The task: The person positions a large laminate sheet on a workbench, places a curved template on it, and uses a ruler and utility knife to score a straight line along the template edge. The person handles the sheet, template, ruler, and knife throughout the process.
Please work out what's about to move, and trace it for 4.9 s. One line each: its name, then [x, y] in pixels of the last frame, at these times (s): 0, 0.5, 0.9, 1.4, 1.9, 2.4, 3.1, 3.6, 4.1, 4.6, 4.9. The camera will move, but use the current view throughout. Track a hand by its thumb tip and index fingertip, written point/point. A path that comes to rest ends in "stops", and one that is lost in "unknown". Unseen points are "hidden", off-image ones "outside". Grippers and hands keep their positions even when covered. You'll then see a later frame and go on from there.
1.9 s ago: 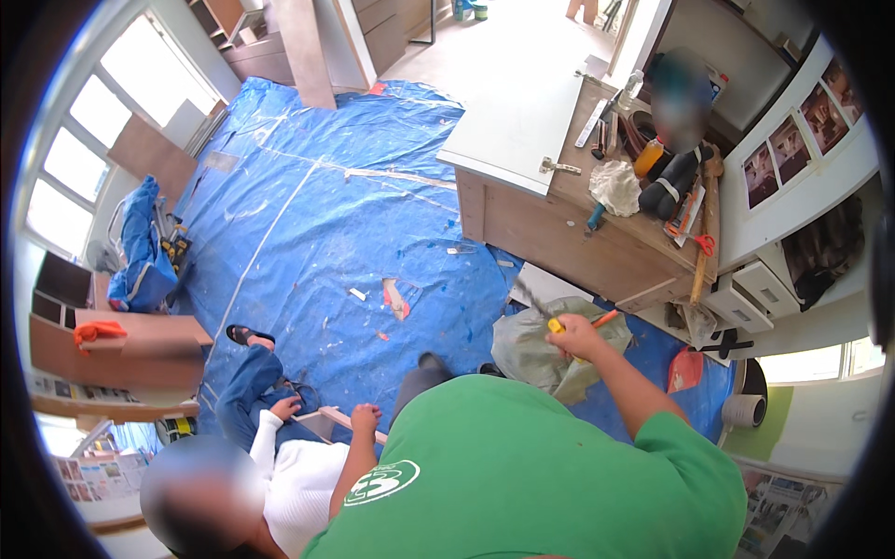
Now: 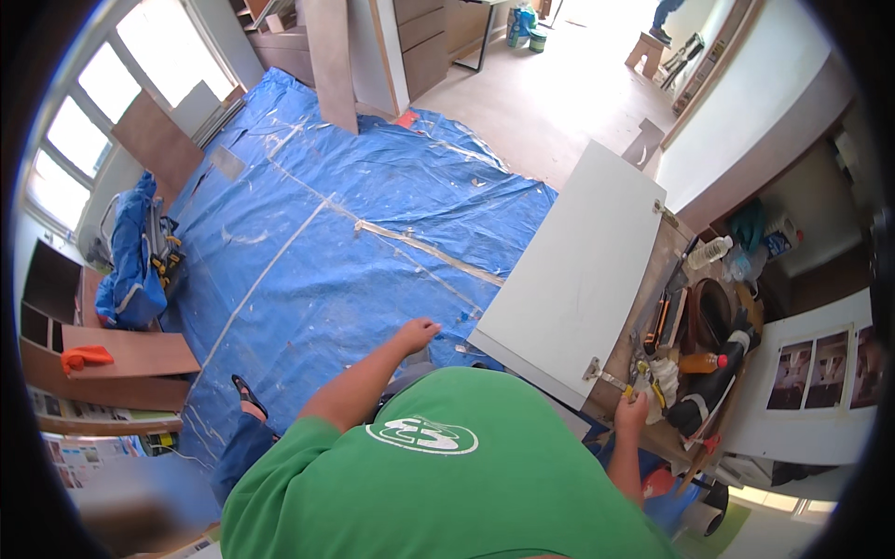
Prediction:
left hand: [436, 326]/[428, 331] [486, 320]/[479, 324] [495, 318]/[489, 319] [492, 320]/[483, 319] [489, 317]/[478, 320] [484, 317]/[473, 323] [474, 309]/[470, 314] [473, 300]/[470, 310] [431, 293]/[435, 305] [462, 297]/[455, 299] [481, 303]/[469, 301]
right hand: [626, 393]/[635, 392] [580, 384]/[583, 397] [586, 384]/[590, 394] [577, 386]/[583, 392] [573, 388]/[581, 391] [568, 386]/[577, 389] [558, 381]/[576, 377] [564, 384]/[570, 391] [595, 339]/[606, 336] [581, 333]/[593, 332] [581, 338]/[589, 338]

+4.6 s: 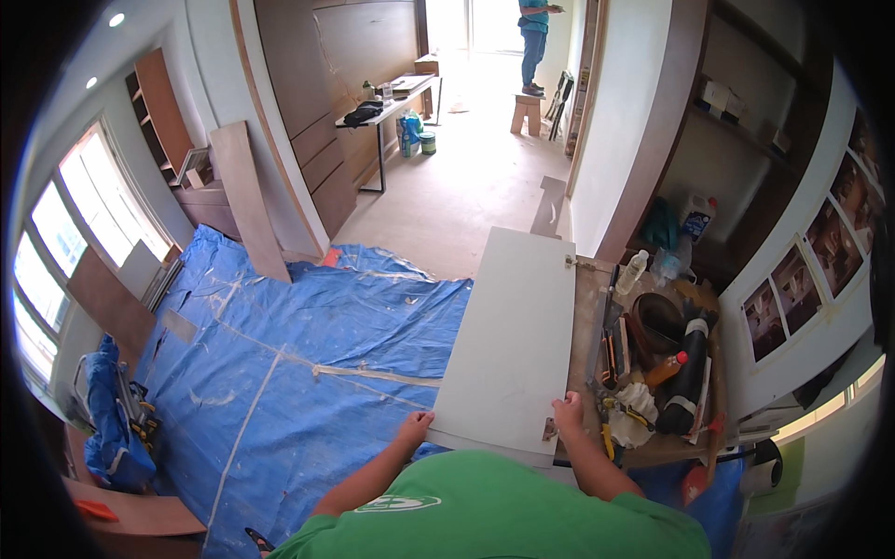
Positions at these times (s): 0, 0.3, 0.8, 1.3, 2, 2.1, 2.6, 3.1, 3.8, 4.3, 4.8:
white cabinet door with hinges: [510, 340] [510, 340] [510, 340] [510, 340] [519, 345] [524, 347] [526, 347] [527, 349] [516, 347] [514, 350] [487, 302]
left hand: [433, 413]/[428, 416] [450, 412]/[441, 415] [446, 409]/[438, 414] [448, 407]/[437, 414] [444, 406]/[436, 416] [449, 407]/[440, 418] [447, 404]/[442, 420] [447, 404]/[442, 420] [450, 396]/[445, 409] [471, 355]/[487, 355] [440, 293]/[463, 290]
right hand: [552, 402]/[564, 396] [554, 407]/[563, 403] [553, 423]/[561, 424] [572, 426]/[577, 425] [573, 421]/[570, 426] [576, 421]/[574, 426] [579, 415]/[563, 421] [563, 420]/[549, 429] [557, 426]/[559, 431] [585, 418]/[569, 419] [586, 358]/[569, 344]

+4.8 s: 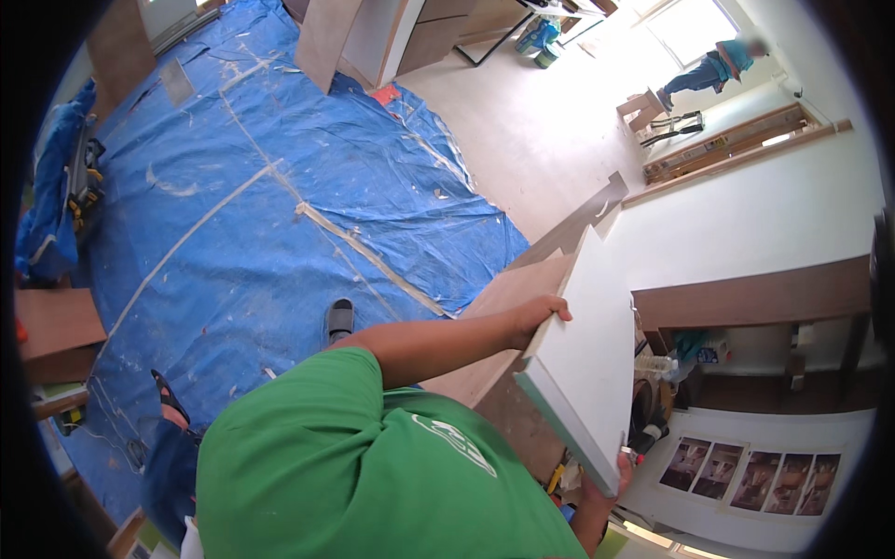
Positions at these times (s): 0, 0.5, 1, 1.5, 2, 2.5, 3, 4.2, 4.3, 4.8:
white cabinet door with hinges: [587, 349] [515, 236] [451, 146] [473, 70] [473, 42] [464, 33] [455, 38] [437, 30] [433, 28] [423, 24]
left hand: [566, 320]/[580, 327] [459, 186]/[483, 202] [374, 135]/[398, 142] [410, 69]/[422, 80] [425, 44]/[438, 56] [421, 47]/[427, 57] [417, 58]/[420, 64] [396, 50]/[400, 53] [394, 48]/[399, 50] [385, 41]/[390, 46]
right hand: [625, 460]/[615, 431] [623, 343]/[594, 317] [534, 176]/[513, 172] [540, 87]/[526, 87] [528, 44]/[520, 48] [503, 29]/[497, 35] [483, 30]/[477, 36] [455, 20]/[448, 28] [453, 18]/[446, 27] [470, 35]/[472, 48]

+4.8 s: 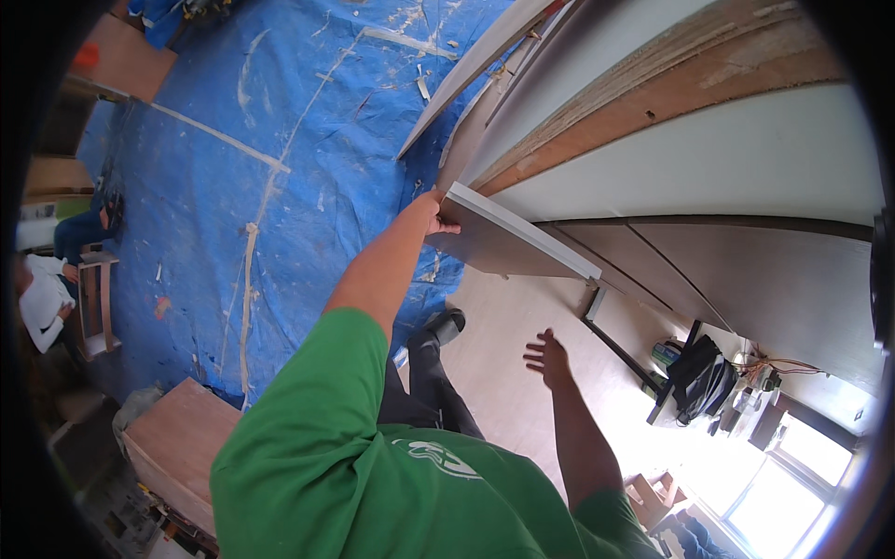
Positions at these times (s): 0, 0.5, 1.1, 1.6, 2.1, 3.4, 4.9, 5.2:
white cabinet door with hinges: [510, 240] [514, 232] [481, 244] stops
left hand: [450, 194]/[456, 206] [454, 186]/[457, 201] [399, 259]/[390, 257] [376, 253]/[377, 249] unknown
right hand: [548, 329]/[535, 337] [528, 393]/[526, 397] [527, 390]/[525, 389] [538, 385]/[540, 380] [551, 376]/[554, 372] unknown

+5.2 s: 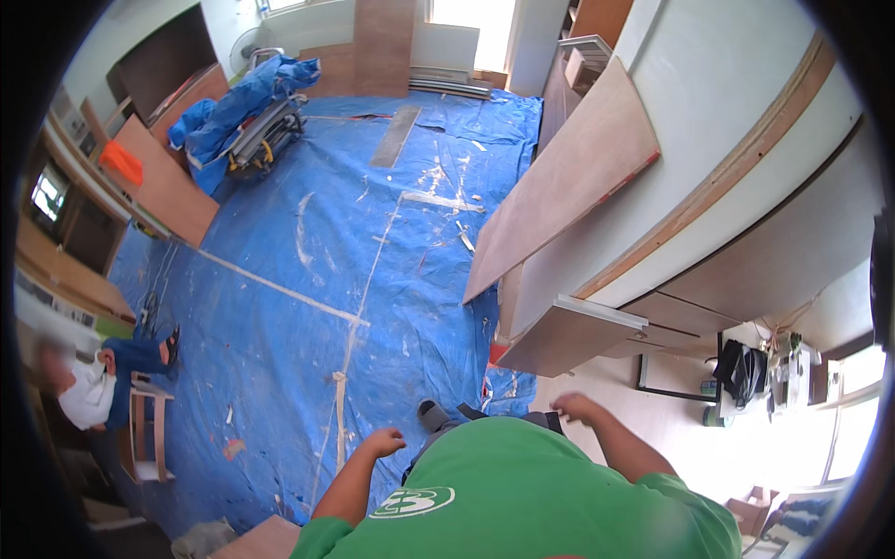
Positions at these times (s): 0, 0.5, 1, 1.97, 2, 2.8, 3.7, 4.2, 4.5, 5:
plywood sheet with red edge mark: [566, 182] [575, 172] [503, 129] [457, 100] [457, 100] [459, 86] [469, 129] [472, 160] [467, 159] [444, 164]
left hand: [403, 444]/[400, 437] [391, 397]/[392, 397] [378, 225]/[380, 225] [414, 83]/[416, 73] [414, 83]/[417, 73] [415, 106]/[410, 76] [420, 180]/[426, 123] [384, 202]/[390, 151] [370, 207]/[374, 160] [357, 167]/[332, 138]
right hand: [550, 406]/[550, 409] [582, 203]/[596, 209] [476, 183]/[498, 167] [448, 284]/[455, 284] [453, 298]/[459, 300] [441, 85]/[444, 57] [513, 61]/[515, 51] [546, 106]/[535, 115] [541, 117]/[527, 122] [511, 113]/[497, 117]

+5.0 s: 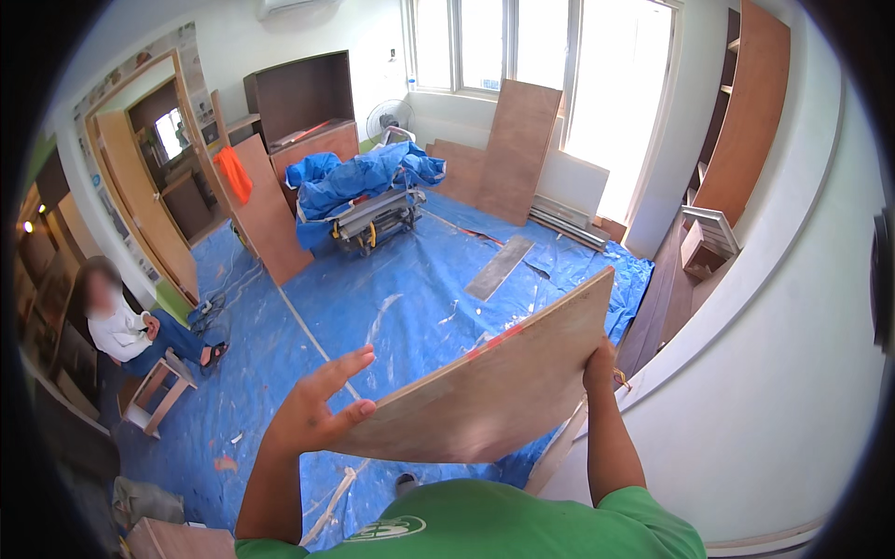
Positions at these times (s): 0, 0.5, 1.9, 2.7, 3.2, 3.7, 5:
plywood sheet with red edge mark: [496, 391] [475, 389] [375, 466] outside outside hidden outside
left hand: [376, 414]/[368, 359] [367, 430]/[352, 385] [320, 546]/[296, 535] outside outside unknown
right hand: [600, 329]/[585, 326] [581, 321]/[559, 326] [434, 372]/[431, 373] [209, 521]/[231, 511] unknown

